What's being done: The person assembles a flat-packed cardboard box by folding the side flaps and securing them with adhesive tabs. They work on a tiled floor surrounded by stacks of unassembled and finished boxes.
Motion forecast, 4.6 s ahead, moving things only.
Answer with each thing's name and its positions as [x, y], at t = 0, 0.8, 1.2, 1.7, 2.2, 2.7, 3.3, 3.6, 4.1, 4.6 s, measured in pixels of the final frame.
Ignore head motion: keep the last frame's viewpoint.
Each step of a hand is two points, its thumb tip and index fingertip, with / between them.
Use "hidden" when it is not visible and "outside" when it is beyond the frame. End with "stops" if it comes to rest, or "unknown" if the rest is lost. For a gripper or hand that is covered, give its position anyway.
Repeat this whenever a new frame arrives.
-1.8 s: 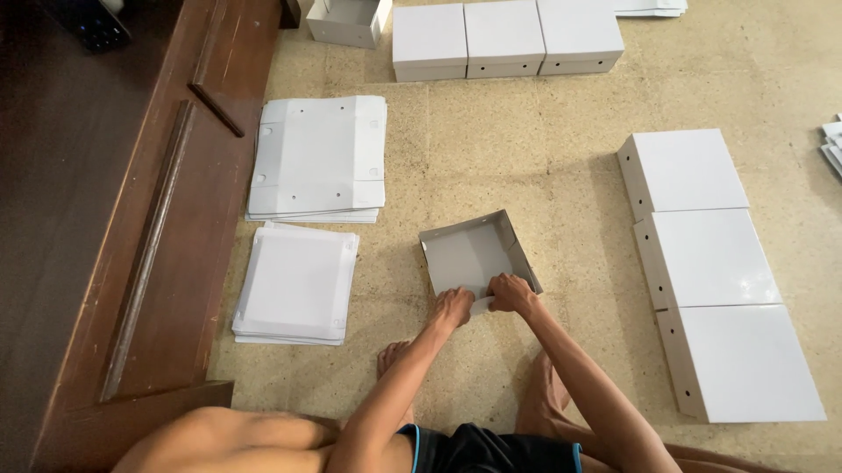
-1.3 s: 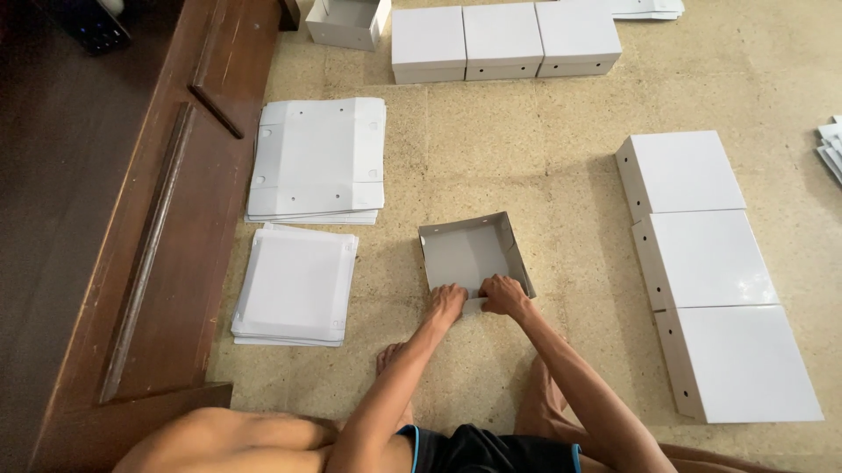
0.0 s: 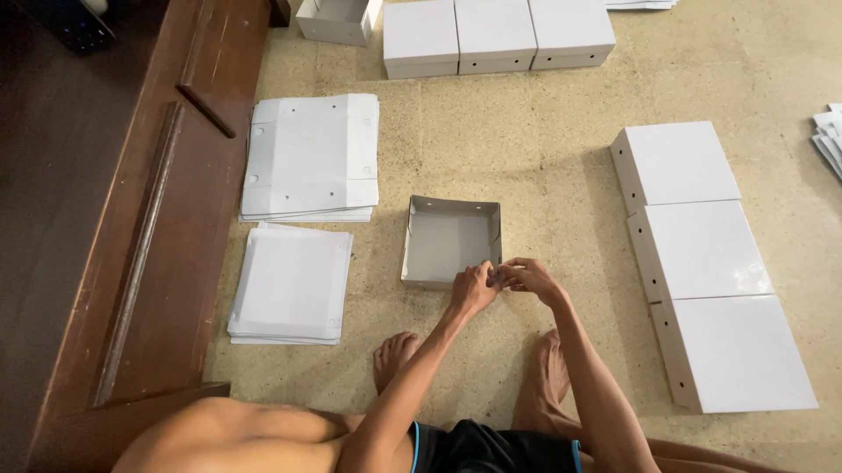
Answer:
left hand: [500, 281]/[492, 279] [504, 289]/[488, 272] [494, 280]/[489, 278] [494, 280]/[490, 279] [492, 281]/[490, 279] [493, 282]/[488, 280] [482, 278]/[481, 279] stops
right hand: [498, 266]/[500, 270] [499, 268]/[502, 268] [497, 275]/[502, 273] [497, 276]/[503, 276] [495, 278]/[500, 279] [494, 280]/[499, 280] [484, 279]/[491, 278] stops

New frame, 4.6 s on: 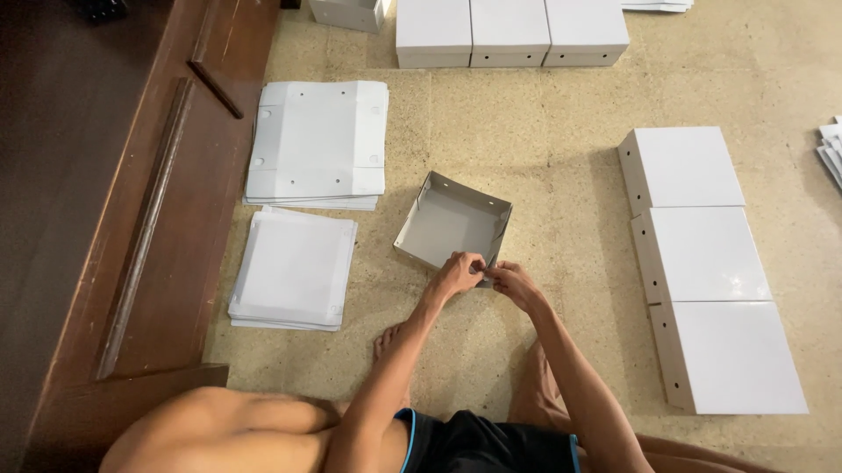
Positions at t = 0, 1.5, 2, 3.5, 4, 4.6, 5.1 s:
open cardboard box with grey interior: [454, 226] [461, 250] [464, 251] [465, 250] [470, 248] [477, 250] [478, 254]
left hand: [482, 272]/[483, 272] [450, 287]/[452, 293] [448, 292]/[448, 291] [450, 292]/[451, 288] [449, 279]/[452, 280] [453, 254]/[417, 239] [451, 261]/[447, 224]
right hand: [485, 274]/[492, 272] [489, 297]/[485, 292] [487, 291]/[481, 289] [484, 292]/[483, 286] [483, 295]/[473, 287] [484, 304]/[474, 285] [471, 308]/[459, 291]

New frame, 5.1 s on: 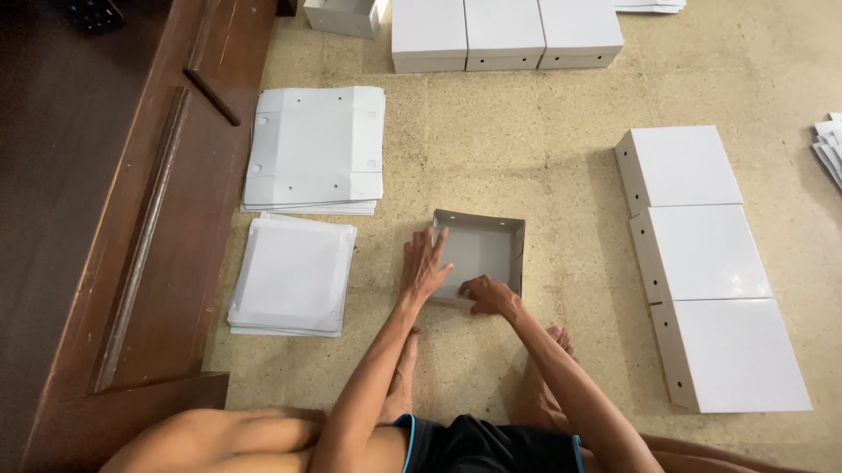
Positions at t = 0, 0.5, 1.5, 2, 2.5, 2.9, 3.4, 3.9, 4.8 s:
open cardboard box with grey interior: [476, 258] [475, 257] [465, 247] [470, 262] [469, 261] [468, 261] [472, 213] [495, 52] [468, 139]
left hand: [450, 264]/[444, 228] [460, 292]/[453, 289] [440, 237]/[413, 222] [428, 262]/[419, 252] [432, 262]/[421, 251] [423, 260]/[419, 251] [417, 213]/[416, 203] [428, 51]/[396, 27] [439, 151]/[429, 165]
right hand: [470, 311]/[458, 295] [492, 298]/[486, 297] [465, 255]/[468, 227] [510, 265]/[509, 249] [496, 268]/[506, 243] [502, 268]/[509, 243] [518, 227]/[519, 203] [569, 40]/[545, 26] [507, 151]/[513, 148]

